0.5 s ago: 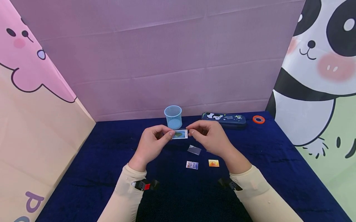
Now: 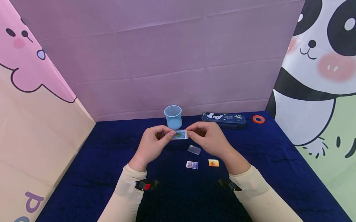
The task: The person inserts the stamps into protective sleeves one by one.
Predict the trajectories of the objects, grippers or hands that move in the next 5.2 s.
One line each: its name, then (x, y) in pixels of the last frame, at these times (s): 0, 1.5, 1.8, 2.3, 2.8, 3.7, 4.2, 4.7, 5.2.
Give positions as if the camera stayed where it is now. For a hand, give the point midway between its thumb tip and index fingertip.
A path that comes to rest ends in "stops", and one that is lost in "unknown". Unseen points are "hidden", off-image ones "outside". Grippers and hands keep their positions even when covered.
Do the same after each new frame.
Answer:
green and blue stamp: (180, 134) (180, 135) (180, 135) (180, 134) (180, 134) (179, 132) (174, 129) (171, 131) (171, 134)
clear plastic sleeve: (180, 134) (181, 135) (181, 135) (180, 134) (181, 134) (179, 132) (175, 129) (171, 131) (172, 135)
left hand: (182, 133) (182, 134) (182, 134) (181, 133) (182, 134) (180, 132) (175, 130) (173, 131) (174, 134)
right hand: (193, 132) (195, 133) (195, 133) (194, 131) (195, 131) (197, 131) (199, 131) (197, 135) (195, 144)

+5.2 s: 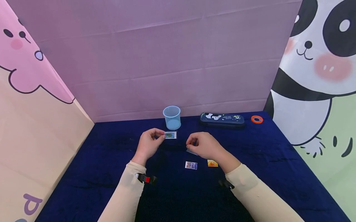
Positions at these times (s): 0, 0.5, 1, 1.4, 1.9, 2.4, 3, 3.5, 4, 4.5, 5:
green and blue stamp: (170, 135) (169, 139) (171, 142) (171, 144) (171, 146) (171, 147) stops
clear plastic sleeve: (171, 135) (170, 139) (172, 142) (172, 144) (171, 146) (172, 147) (172, 148) stops
purple and brown stamp: (191, 165) (191, 165) (191, 165) (191, 164) (191, 165) (192, 166) (193, 168) (193, 159) (198, 141) (207, 132) (219, 120)
left hand: (172, 134) (172, 138) (173, 141) (173, 143) (173, 145) (173, 146) (172, 145) (172, 144) (179, 142) (190, 143) (197, 144)
right hand: (193, 145) (197, 155) (198, 162) (199, 164) (199, 163) (200, 164) (201, 164) (201, 154) (206, 140) (215, 132) (227, 120)

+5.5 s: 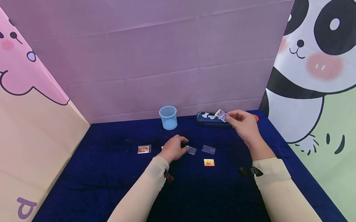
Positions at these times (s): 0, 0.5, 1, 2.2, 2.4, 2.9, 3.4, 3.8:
purple and brown stamp: (221, 115) (222, 116) (222, 116) (218, 117) (215, 119) (206, 124) (198, 130) (198, 130)
clear plastic sleeve: (191, 150) (191, 150) (190, 150) (183, 140) (179, 136) (177, 133) (179, 130) (180, 132)
left hand: (195, 144) (196, 146) (195, 147) (187, 137) (184, 134) (181, 130) stops
right hand: (231, 115) (231, 115) (230, 116) (227, 118) (224, 119) (215, 123) (208, 128) (208, 128)

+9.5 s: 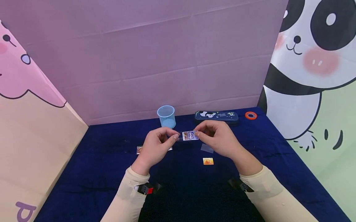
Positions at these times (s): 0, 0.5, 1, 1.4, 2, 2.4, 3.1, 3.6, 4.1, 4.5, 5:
purple and brown stamp: (190, 136) (189, 135) (188, 134) (187, 135) (186, 136) (187, 137) (187, 137) (187, 137) (187, 137) (185, 137) (183, 134)

